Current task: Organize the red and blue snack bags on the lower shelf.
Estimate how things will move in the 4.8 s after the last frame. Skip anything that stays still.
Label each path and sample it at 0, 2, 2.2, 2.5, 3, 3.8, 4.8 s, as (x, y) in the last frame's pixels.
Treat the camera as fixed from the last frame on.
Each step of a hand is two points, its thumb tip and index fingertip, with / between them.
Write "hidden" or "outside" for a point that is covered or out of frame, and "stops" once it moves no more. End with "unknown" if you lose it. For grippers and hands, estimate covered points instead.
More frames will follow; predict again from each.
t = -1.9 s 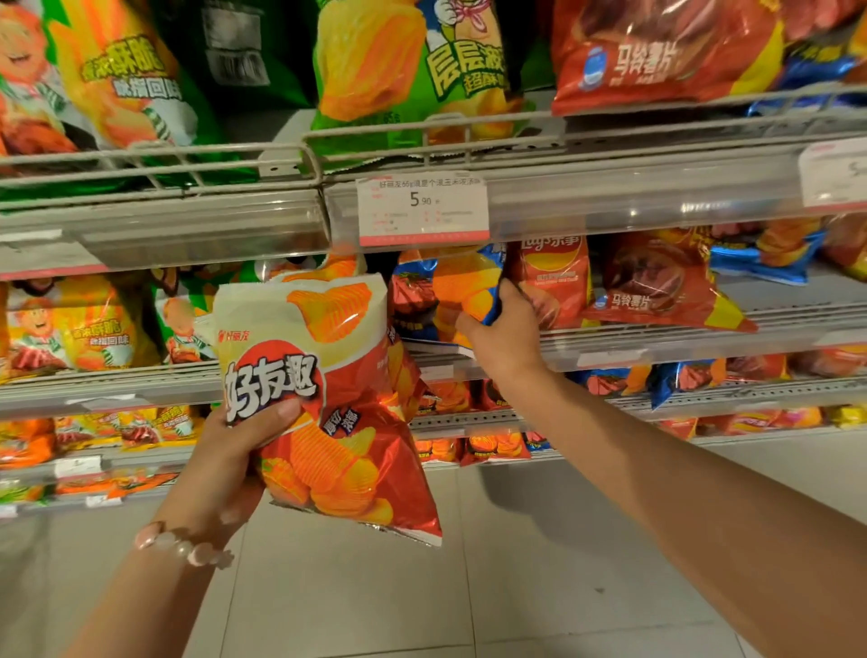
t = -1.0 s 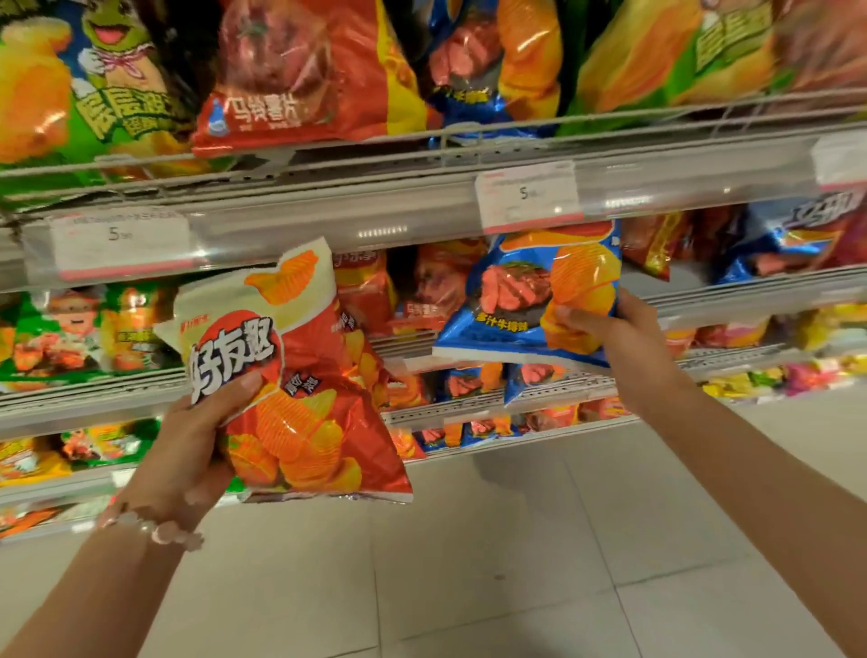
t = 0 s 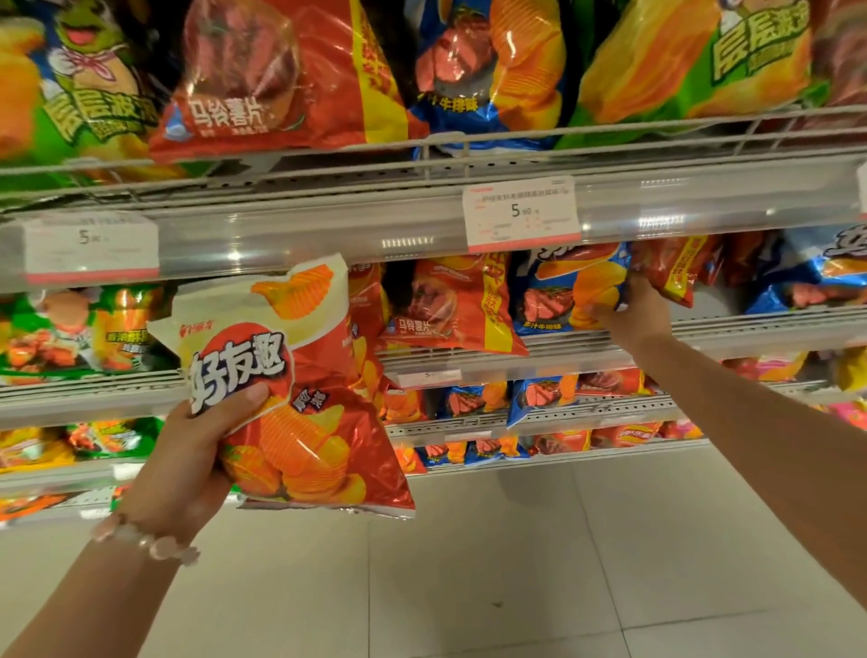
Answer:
red and cream Orion chip bag: (284, 389) outside outside outside (41, 401) (218, 335) (222, 318)
red and cream Orion chip bag: hidden hidden (276, 307) (262, 310) (275, 302) (141, 315) hidden
left hand: (260, 396)/(272, 363) outside outside outside (28, 428)/(36, 394) (157, 399)/(156, 345) (216, 435)/(202, 355)

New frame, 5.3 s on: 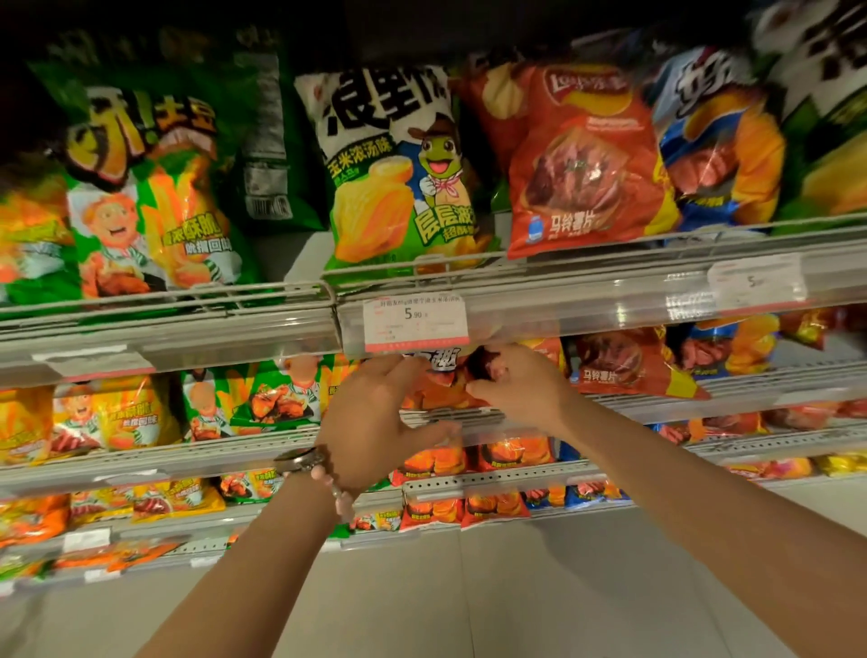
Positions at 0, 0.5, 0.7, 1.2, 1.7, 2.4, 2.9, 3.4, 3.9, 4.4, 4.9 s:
red Lay's chip bag: (585, 160) (585, 160) (558, 172) (533, 190) (539, 189) (616, 171) (757, 216) outside outside outside outside
green turtle corn snack bag: (820, 122) (820, 122) (820, 122) (820, 122) (820, 122) (820, 122) (820, 122) (820, 122) (831, 115) (848, 122) (839, 106)
left hand: (459, 422)/(434, 375) (496, 317)/(447, 201) (496, 302)/(460, 157) (480, 302)/(454, 164) (480, 304)/(451, 163) (498, 286)/(460, 153) outside/(795, 128) outside outside/(806, 135) outside/(835, 101) outside/(741, 50)
right hand: (463, 381)/(466, 374) (553, 236)/(542, 191) (603, 150)/(631, 92) (545, 193)/(599, 156) (547, 201)/(562, 171) (660, 172)/(721, 107) outside outside outside outside outside

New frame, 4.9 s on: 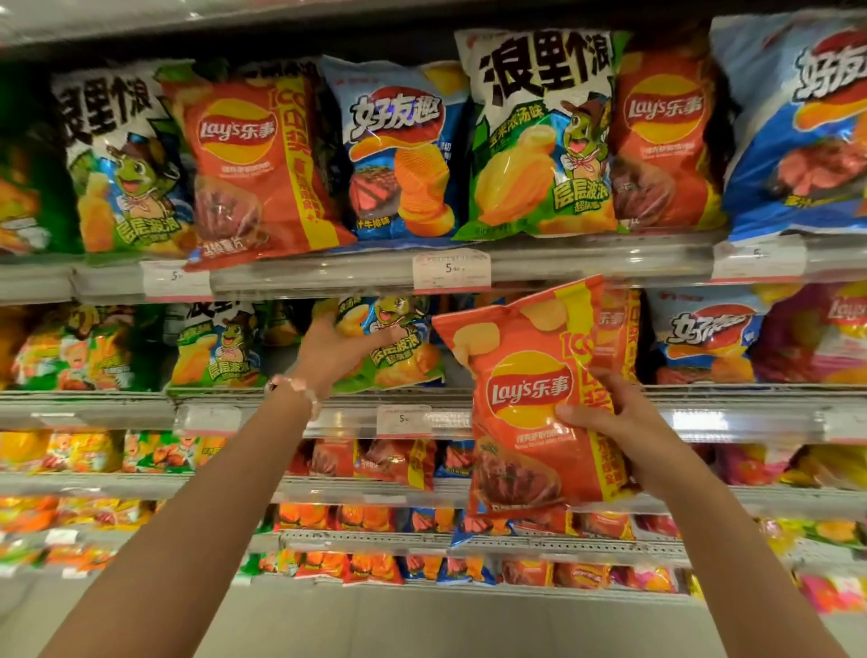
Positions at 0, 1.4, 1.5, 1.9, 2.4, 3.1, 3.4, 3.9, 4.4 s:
red Lay's chip bag: (539, 400) (455, 395) (469, 393) (527, 386) (540, 379) (506, 389) (473, 384) (375, 397) (369, 399)
green turtle corn snack bag: (383, 342) (299, 344) stops
blue Orion chip bag: (709, 332) (709, 332) (709, 332) (709, 332) (702, 335) (707, 341) (656, 365) (498, 344) (474, 337)
left hand: (402, 326)/(344, 311) (415, 387)/(421, 351) (444, 406)/(446, 349) (532, 399)/(504, 353) (553, 385)/(512, 343) (517, 397)/(482, 357) (477, 393)/(448, 352) (376, 413)/(359, 369) (368, 419)/(356, 372)
right hand: (562, 416)/(570, 367) (464, 408)/(502, 382) (480, 404)/(512, 380) (552, 398)/(570, 358) (680, 350)/(772, 299) (720, 334)/(766, 304) (654, 391)/(702, 355) (497, 340)/(543, 317) (464, 345)/(510, 328)

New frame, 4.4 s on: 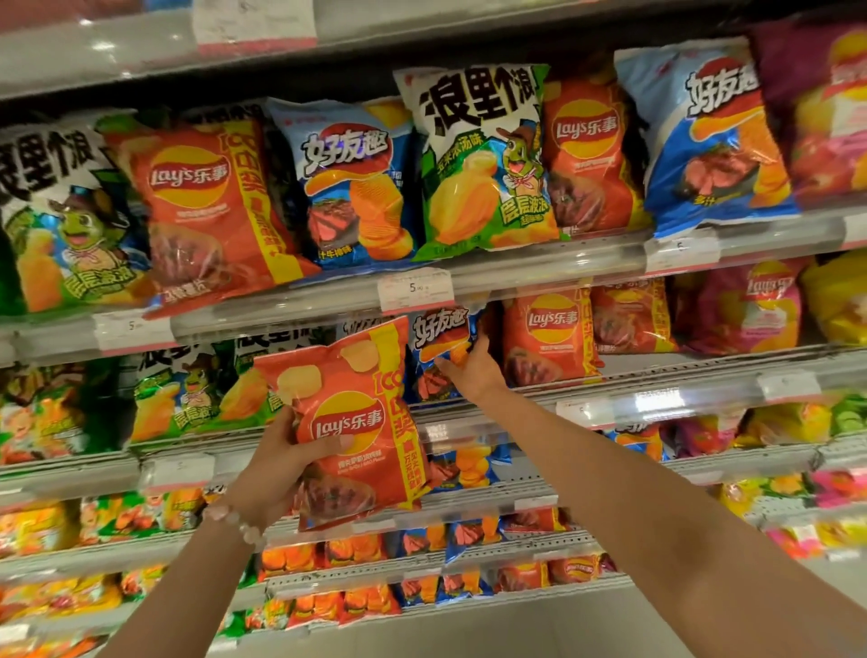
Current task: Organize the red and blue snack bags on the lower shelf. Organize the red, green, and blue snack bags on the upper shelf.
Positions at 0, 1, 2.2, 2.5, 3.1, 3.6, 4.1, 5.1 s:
red Lay's chip bag: (349, 423) (651, 376) (655, 322) (654, 320) (661, 324) stops
blue Orion chip bag: (707, 136) (707, 136) (707, 136) (707, 136) (707, 136) (694, 147) (694, 137) (467, 174)
green turtle corn snack bag: (481, 160) (481, 160) (481, 160) (481, 160) (481, 160) (487, 161) (479, 143) (336, 177)
left hand: (351, 443)/(334, 398) (658, 356)/(588, 307) (573, 297)/(599, 242) (572, 295)/(600, 240) (587, 208)/(560, 171) (556, 206)/(494, 123) (541, 177)/(483, 103) (383, 228)/(320, 124)
right hand: (436, 359)/(477, 337) (660, 344)/(684, 321) (657, 341)/(701, 279) (660, 340)/(697, 279) (759, 160)/(789, 91) (675, 201)/(705, 103) (682, 197)/(720, 97) (426, 225)/(454, 146)

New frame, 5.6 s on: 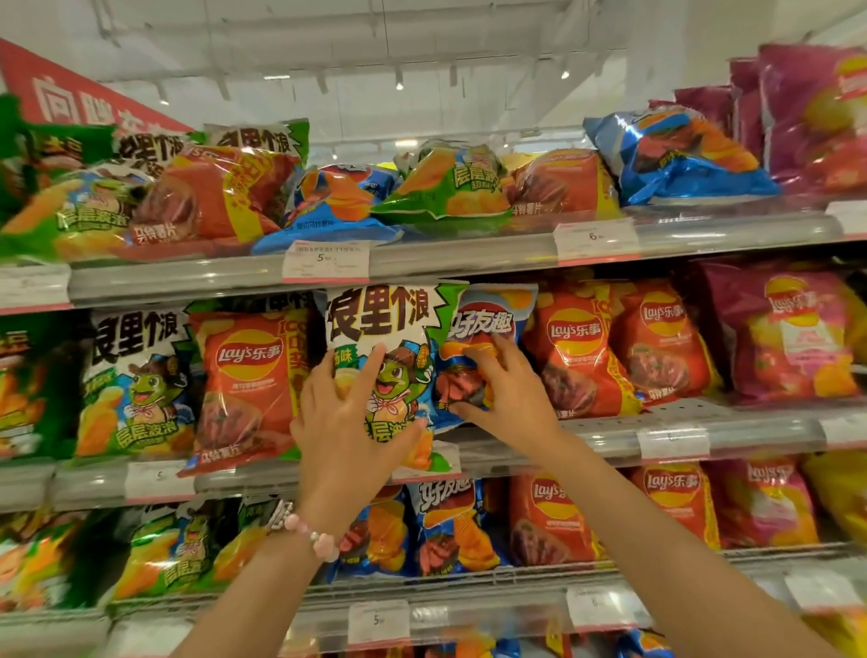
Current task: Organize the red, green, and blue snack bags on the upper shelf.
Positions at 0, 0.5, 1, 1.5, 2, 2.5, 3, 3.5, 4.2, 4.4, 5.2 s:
green turtle corn snack bag: (386, 373) (417, 380) (419, 379) (394, 382) (360, 379) (255, 370) (270, 369) (260, 371) stops
red Lay's chip bag: (248, 387) (248, 387) (248, 387) (266, 379) (218, 390) (103, 422) (110, 423) (148, 426) (389, 403) (488, 392) (711, 336)
left hand: (423, 416)/(380, 340) (460, 428)/(408, 346) (344, 396)/(283, 345) (275, 403)/(212, 374) (186, 421)/(168, 370) (66, 479)/(53, 403) (86, 483)/(67, 399) (155, 491)/(124, 408) (428, 474)/(364, 372) (511, 481)/(440, 366) (525, 296)/(540, 230)
right hand: (451, 407)/(466, 351) (424, 413)/(469, 327) (426, 404)/(471, 329) (399, 415)/(449, 337) (354, 409)/(412, 338) (249, 387)/(302, 329) (257, 386)/(313, 345) (263, 374)/(275, 351) (373, 416)/(464, 345) (474, 397)/(554, 342) (693, 328)/(754, 290)

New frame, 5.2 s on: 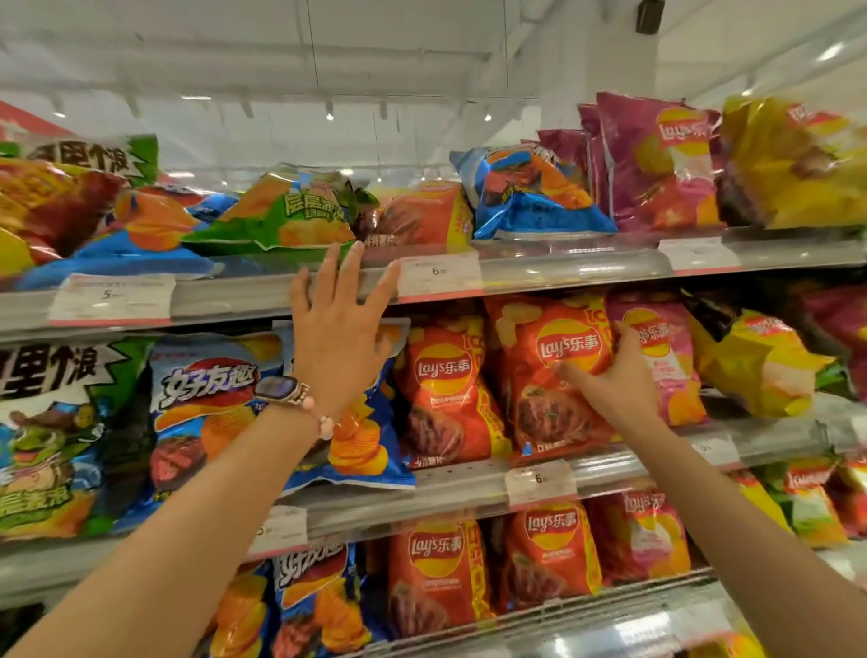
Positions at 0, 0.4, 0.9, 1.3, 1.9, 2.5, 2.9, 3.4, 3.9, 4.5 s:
red Lay's chip bag: (558, 373) (551, 374) (549, 358) stops
green turtle corn snack bag: (278, 217) (278, 217) (278, 217) (278, 217) (308, 211) (301, 173) (201, 81) (52, 107) (22, 144) (60, 126)
blue Orion chip bag: (528, 194) (528, 194) (528, 194) (528, 194) (508, 194) (516, 180) (457, 106) (267, 169) (255, 205) (202, 190)
left hand: (376, 334)/(385, 263) (357, 303)/(377, 263) (362, 305)/(378, 266) (405, 309)/(392, 255) (350, 231)/(296, 157) (343, 197)/(279, 136) (253, 130)/(162, 53) (117, 171)/(10, 64) (88, 211)/outside (133, 207)/outside
right hand: (554, 362)/(609, 323) (529, 394)/(563, 346) (535, 378)/(558, 339) (518, 243)/(528, 199) (472, 218)/(515, 153) (492, 205)/(510, 163) (435, 147)/(454, 97) (251, 199)/(267, 152) (242, 232)/(277, 205) (42, 162)/(174, 135)

